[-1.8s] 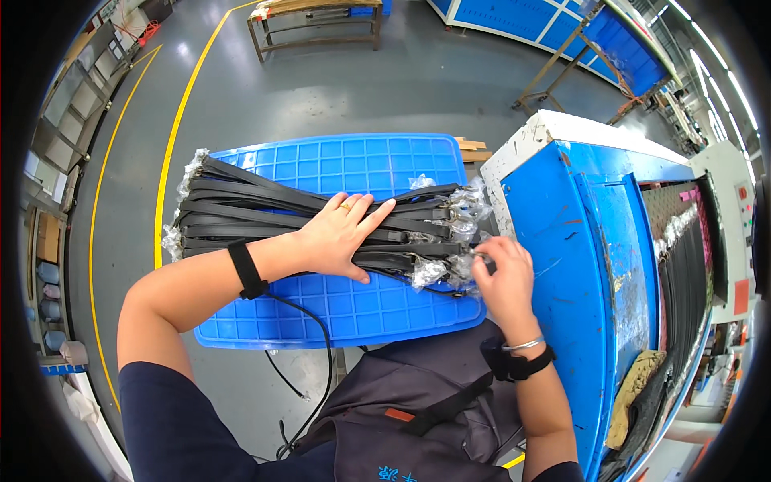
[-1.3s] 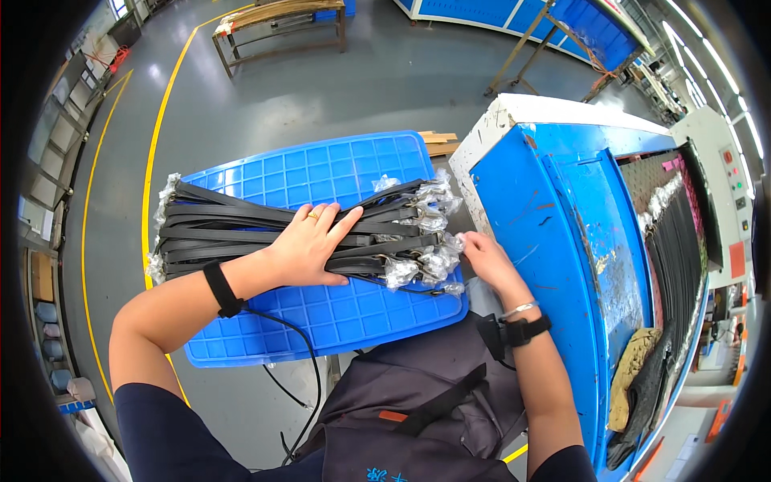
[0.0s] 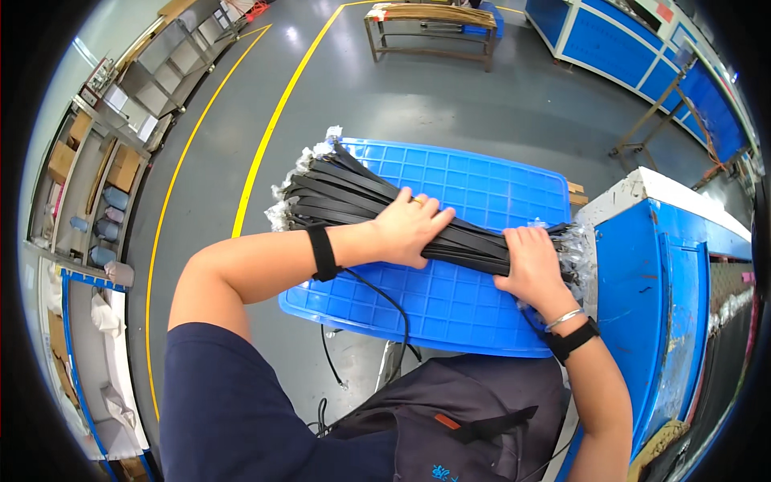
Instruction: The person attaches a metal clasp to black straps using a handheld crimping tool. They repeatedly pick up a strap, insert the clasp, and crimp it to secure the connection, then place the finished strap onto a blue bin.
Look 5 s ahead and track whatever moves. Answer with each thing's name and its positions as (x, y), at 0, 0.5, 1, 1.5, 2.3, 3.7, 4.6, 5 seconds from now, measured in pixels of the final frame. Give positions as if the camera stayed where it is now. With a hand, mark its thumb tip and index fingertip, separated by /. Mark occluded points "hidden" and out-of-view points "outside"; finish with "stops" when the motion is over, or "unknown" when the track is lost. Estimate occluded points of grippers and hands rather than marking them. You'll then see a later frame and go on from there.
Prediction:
bundle of black straps: (422, 227) (420, 224) (417, 227) (421, 232) (440, 227) (436, 232) (425, 226) (434, 223)
left hand: (417, 258)/(446, 212) (323, 248)/(331, 182) (273, 241)/(287, 250) (288, 236)/(274, 215) (326, 220)/(333, 166) (304, 265)/(301, 266) (258, 212)/(270, 225) (294, 205)/(298, 202)
right hand: (501, 274)/(509, 240) (525, 277)/(527, 240) (522, 278)/(524, 237) (507, 277)/(517, 228) (509, 287)/(520, 257) (503, 279)/(514, 234) (492, 278)/(501, 227) (497, 283)/(509, 223)

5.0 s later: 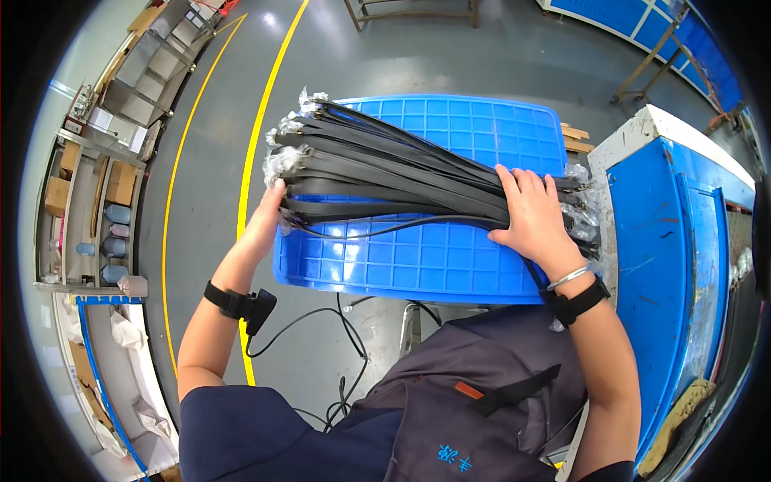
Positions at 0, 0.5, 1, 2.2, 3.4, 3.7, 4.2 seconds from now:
bundle of black straps: (422, 176) (440, 182) (456, 185) (465, 188) stops
black strap with metal clasps: hidden hidden hidden (554, 407) outside (553, 477) (568, 471)
left hand: (276, 181)/(283, 179) (331, 231)/(327, 175) (445, 225)/(477, 154) (529, 410)/(530, 401) outside (558, 472)/(553, 473) (579, 470)/(597, 461)
right hand: (500, 234)/(504, 167) (495, 221)/(498, 172) (555, 270)/(591, 232) (572, 424)/(567, 404) outside (544, 481)/(559, 470) (557, 470)/(556, 466)

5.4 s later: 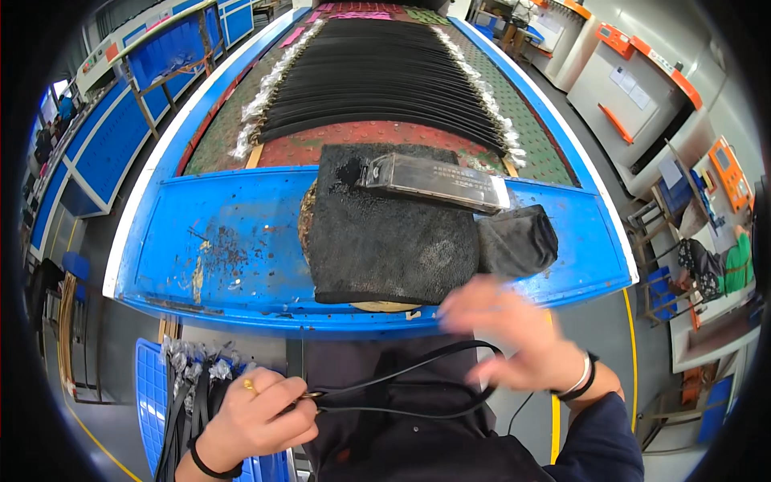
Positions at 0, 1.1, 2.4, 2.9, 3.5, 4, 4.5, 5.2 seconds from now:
black strap with metal clasps: (496, 361) (434, 435) (450, 424) (386, 403) (464, 375) (467, 367) (360, 408) (466, 373)
clear box-shaped roller tool: (434, 181) (471, 377) (485, 378) (472, 381) (550, 323) (476, 212) (443, 382) (451, 183)
left hand: (308, 410)/(305, 409) (346, 425)/(355, 416) (345, 427)/(351, 423) (368, 437)/(352, 429) (342, 429)/(340, 427) (317, 431)/(313, 418) (320, 432)/(315, 430) (317, 437)/(316, 427)
right hand: (466, 370)/(457, 312) (562, 360)/(543, 278) (565, 372)/(562, 292) (557, 359)/(540, 278) (628, 318)/(603, 252) (584, 226)/(553, 180) (530, 375)/(528, 267) (551, 192)/(524, 162)

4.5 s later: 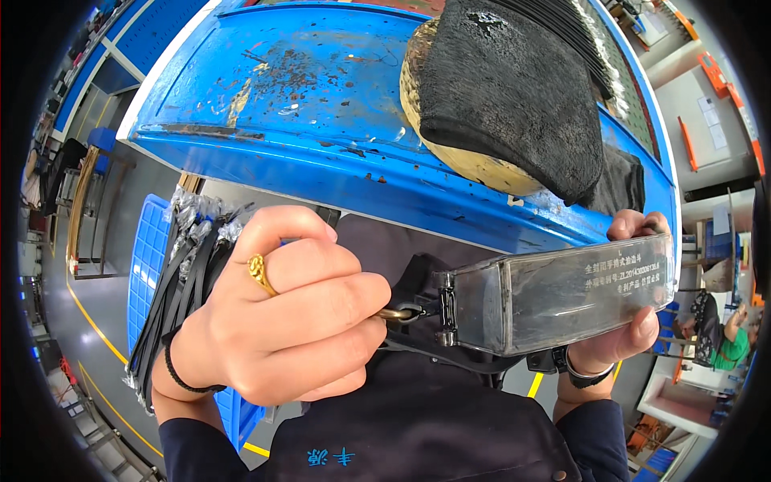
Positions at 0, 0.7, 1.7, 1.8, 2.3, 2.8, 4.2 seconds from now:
black strap with metal clasps: (431, 307) (557, 296) (625, 314) (628, 306) (632, 270) (627, 270) (584, 329)
clear box-shaped roller tool: (557, 295) (616, 72) (558, 68) stops
left hand: (361, 334)/(355, 329) (345, 340)/(351, 325) (437, 338)/(454, 330) (443, 339)/(462, 330) (449, 331)/(472, 322) (455, 334)/(470, 330) (394, 339)/(420, 340)
right hand: (655, 313)/(644, 202) (687, 138)/(666, 98) (615, 219)/(613, 203) (620, 220)/(619, 202) (519, 428)/(529, 357) (497, 418)/(506, 341) (608, 222)/(611, 196)

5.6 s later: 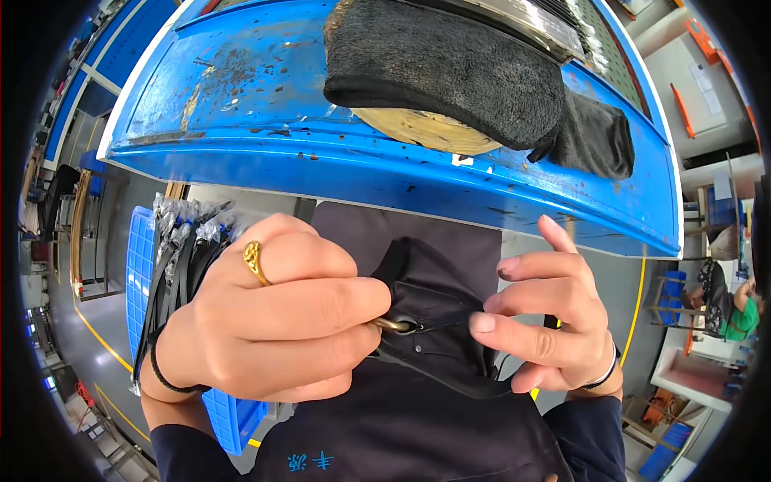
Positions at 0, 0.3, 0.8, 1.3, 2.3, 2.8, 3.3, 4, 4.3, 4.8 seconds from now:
black strap with metal clasps: (551, 323) (546, 329) (543, 328) (602, 320) hidden hidden hidden (669, 109) (659, 107) (650, 113)
clear box-shaped roller tool: (512, 18) (512, 18) (512, 18) (512, 18) (512, 18) (482, 11) (709, 103) (663, 258) (646, 253) (644, 255)
left hand: (336, 332)/(350, 338) (333, 331)/(351, 342) (336, 341)/(347, 343) (304, 339)/(313, 329) (93, 196)/(107, 184) (114, 198)/(120, 198) (138, 195)/(127, 177) (456, 235)/(489, 212) (457, 245)/(492, 223) (449, 245)/(485, 222)
right hand: (511, 414)/(471, 328) (490, 416)/(458, 337) (493, 415)/(459, 332) (574, 190)/(579, 156) (606, 121)/(613, 93) (551, 81)/(557, 35) (745, 173)/(725, 117) (707, 310)/(717, 210) (699, 302)/(707, 196) (709, 309)/(706, 195)

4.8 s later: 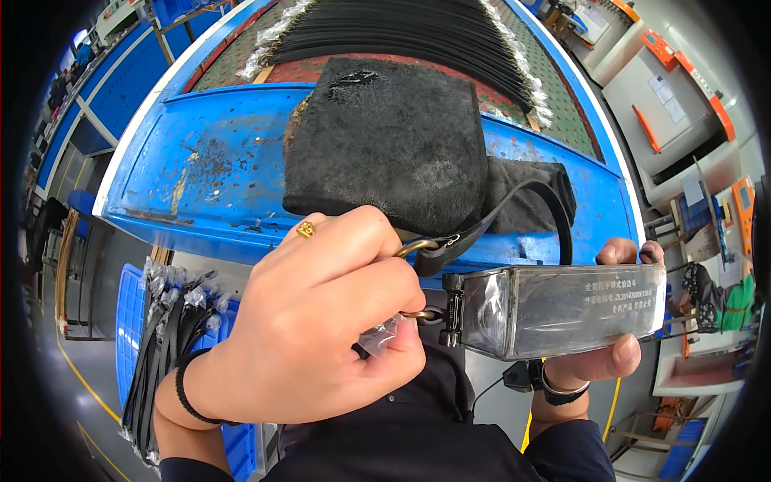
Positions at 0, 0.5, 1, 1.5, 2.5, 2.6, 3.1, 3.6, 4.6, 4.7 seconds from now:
black strap with metal clasps: (548, 190) (549, 192) (566, 191) (566, 191) outside outside outside outside (577, 7) (577, 7)
clear box-shaped roller tool: (557, 310) (564, 319) (561, 317) (585, 320) (582, 131) (512, 109) (445, 110) stops
left hand: (378, 321)/(398, 306) (378, 328)/(402, 314) (378, 339)/(412, 326) (370, 337)/(403, 320) (142, 238)/(154, 235) (129, 243)/(140, 247) (166, 285)/(159, 289) (271, 283)/(241, 285) (384, 322)/(397, 327) (384, 322)/(397, 327)
right hand: (636, 343)/(641, 232) (636, 352)/(647, 243) (639, 343)/(638, 235) (654, 345)/(654, 247) (655, 181)/(629, 146) (588, 138)/(574, 106) (537, 170)/(559, 128) (524, 241)/(524, 224) (429, 395)/(421, 339) (428, 396)/(420, 340)

